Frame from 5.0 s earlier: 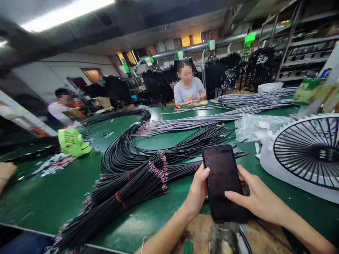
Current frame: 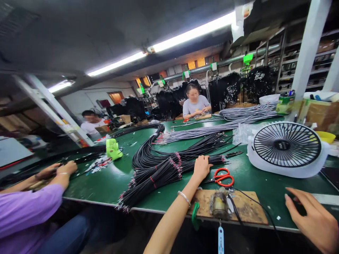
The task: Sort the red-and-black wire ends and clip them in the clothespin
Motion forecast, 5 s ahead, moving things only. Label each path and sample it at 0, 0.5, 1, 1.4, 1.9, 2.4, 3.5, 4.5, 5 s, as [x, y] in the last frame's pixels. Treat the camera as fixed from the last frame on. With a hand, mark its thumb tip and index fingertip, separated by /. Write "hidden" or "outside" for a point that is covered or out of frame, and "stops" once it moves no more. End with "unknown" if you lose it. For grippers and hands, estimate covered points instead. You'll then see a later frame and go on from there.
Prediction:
bundle of short black cables with red and white ends: [200, 163] [148, 169] outside outside outside outside outside outside outside
left hand: [214, 162]/[212, 156] [156, 157]/[155, 160] outside outside outside outside outside outside outside

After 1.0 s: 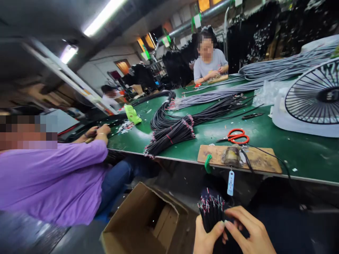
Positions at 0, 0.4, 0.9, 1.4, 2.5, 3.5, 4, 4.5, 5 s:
bundle of short black cables with red and white ends: [213, 217] [216, 222] [216, 221] [214, 213] [213, 214] [213, 215] [213, 207] [210, 205] [212, 200]
left hand: [224, 222]/[219, 219] [234, 231]/[222, 217] [234, 230]/[221, 221] [232, 219]/[221, 207] [229, 216]/[226, 222] [228, 215]/[223, 219] [226, 210]/[226, 218] [228, 211]/[225, 210] [232, 200]/[229, 203]
right hand: [226, 224]/[223, 218] [228, 218]/[232, 231] [227, 217]/[237, 229] [238, 211]/[231, 215] [238, 214]/[234, 219] [236, 216]/[230, 211] [231, 213]/[229, 207] [235, 179]/[232, 191] [233, 173]/[227, 185]

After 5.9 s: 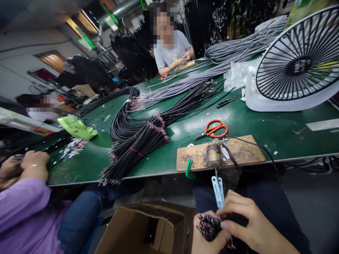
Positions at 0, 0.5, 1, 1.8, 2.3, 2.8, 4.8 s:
bundle of short black cables with red and white ends: [209, 227] [209, 233] [210, 235] [208, 232] [208, 229] [209, 231] [214, 217]
left hand: [228, 228]/[217, 227] [229, 236]/[218, 232] [233, 239]/[224, 238] [226, 231]/[220, 229] [228, 230]/[221, 225] [229, 239]/[227, 235] [225, 223]/[223, 215]
right hand: [220, 223]/[218, 222] [225, 226]/[219, 224] [229, 227]/[221, 224] [228, 220]/[227, 230] [221, 218]/[223, 225] [234, 234]/[233, 234] unknown

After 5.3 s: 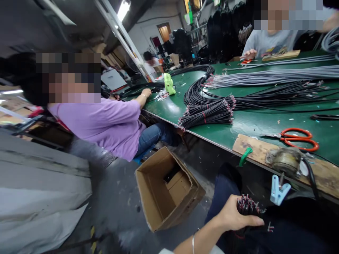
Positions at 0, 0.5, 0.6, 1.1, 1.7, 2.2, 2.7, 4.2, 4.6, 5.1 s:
bundle of short black cables with red and white ends: [248, 206] [244, 207] [246, 209] [252, 212] [246, 207] [239, 203] [247, 206] [244, 200] [246, 196] [240, 201]
left hand: [269, 227]/[259, 213] [263, 221]/[251, 213] [268, 223]/[256, 217] [272, 225]/[262, 219] [262, 216]/[250, 211] [260, 211]/[251, 210] [267, 219]/[257, 217] [266, 212]/[264, 211] [270, 206]/[264, 208] [262, 211]/[255, 214]

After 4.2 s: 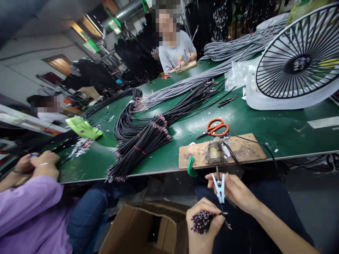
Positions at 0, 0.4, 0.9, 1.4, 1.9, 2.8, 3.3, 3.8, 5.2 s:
bundle of short black cables with red and white ends: [203, 222] [204, 214] [205, 222] [211, 226] [212, 226] [211, 228] [202, 230] [203, 217] [213, 230]
left hand: [223, 216]/[222, 217] [223, 207]/[222, 210] [222, 216]/[222, 221] [229, 224]/[221, 224] [234, 230]/[229, 227] [228, 218]/[230, 221] [220, 215]/[223, 220] [220, 207]/[223, 214] [229, 222]/[225, 227]
right hand: [224, 173]/[211, 183] [221, 171]/[211, 183] [225, 195]/[226, 200] [228, 213]/[228, 221] [232, 217]/[232, 226] [238, 214]/[228, 210] [214, 177]/[215, 189] [228, 170]/[218, 187] [232, 218]/[229, 225]

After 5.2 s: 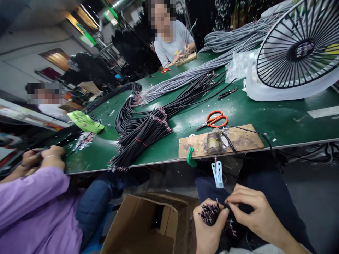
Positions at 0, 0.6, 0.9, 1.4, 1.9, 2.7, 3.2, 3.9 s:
bundle of short black cables with red and white ends: [210, 214] [201, 206] [206, 209] [199, 212] [202, 201] [204, 207] [205, 211] [208, 210]
left hand: [226, 206]/[222, 211] [219, 198]/[217, 205] [222, 204]/[218, 205] [220, 202]/[218, 205] [219, 192]/[218, 196] [216, 205]/[216, 211] unknown
right hand: [229, 203]/[226, 209] [234, 198]/[231, 203] [225, 195]/[225, 203] [218, 164]/[212, 175] [225, 160]/[213, 171] [225, 229]/[230, 243] [223, 200]/[221, 208] [231, 203]/[224, 204]

